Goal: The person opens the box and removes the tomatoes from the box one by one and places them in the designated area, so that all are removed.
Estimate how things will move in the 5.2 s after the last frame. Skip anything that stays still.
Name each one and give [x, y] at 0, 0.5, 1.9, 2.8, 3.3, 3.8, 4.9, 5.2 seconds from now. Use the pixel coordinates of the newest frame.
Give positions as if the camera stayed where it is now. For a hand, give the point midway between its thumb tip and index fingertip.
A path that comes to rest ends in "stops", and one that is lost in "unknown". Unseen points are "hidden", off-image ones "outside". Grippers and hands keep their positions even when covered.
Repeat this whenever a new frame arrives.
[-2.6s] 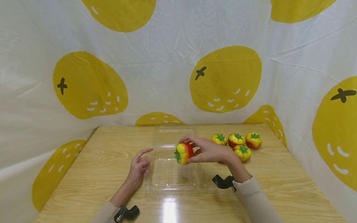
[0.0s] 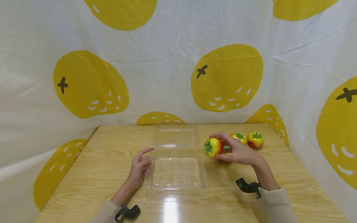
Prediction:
yellow-red tomato with green stem: [213, 147] [218, 146] [237, 141] [247, 141] [253, 142] [257, 143] [264, 149] [263, 150]
right hand: [217, 148] [222, 146] [242, 141] [252, 140] [258, 142] [262, 142] [271, 147] [269, 148]

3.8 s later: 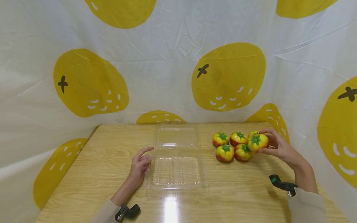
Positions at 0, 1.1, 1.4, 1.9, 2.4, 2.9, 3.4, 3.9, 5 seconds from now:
yellow-red tomato with green stem: [258, 142] [265, 148] [264, 149] [263, 151] stops
right hand: [264, 142] [272, 146] [271, 148] stops

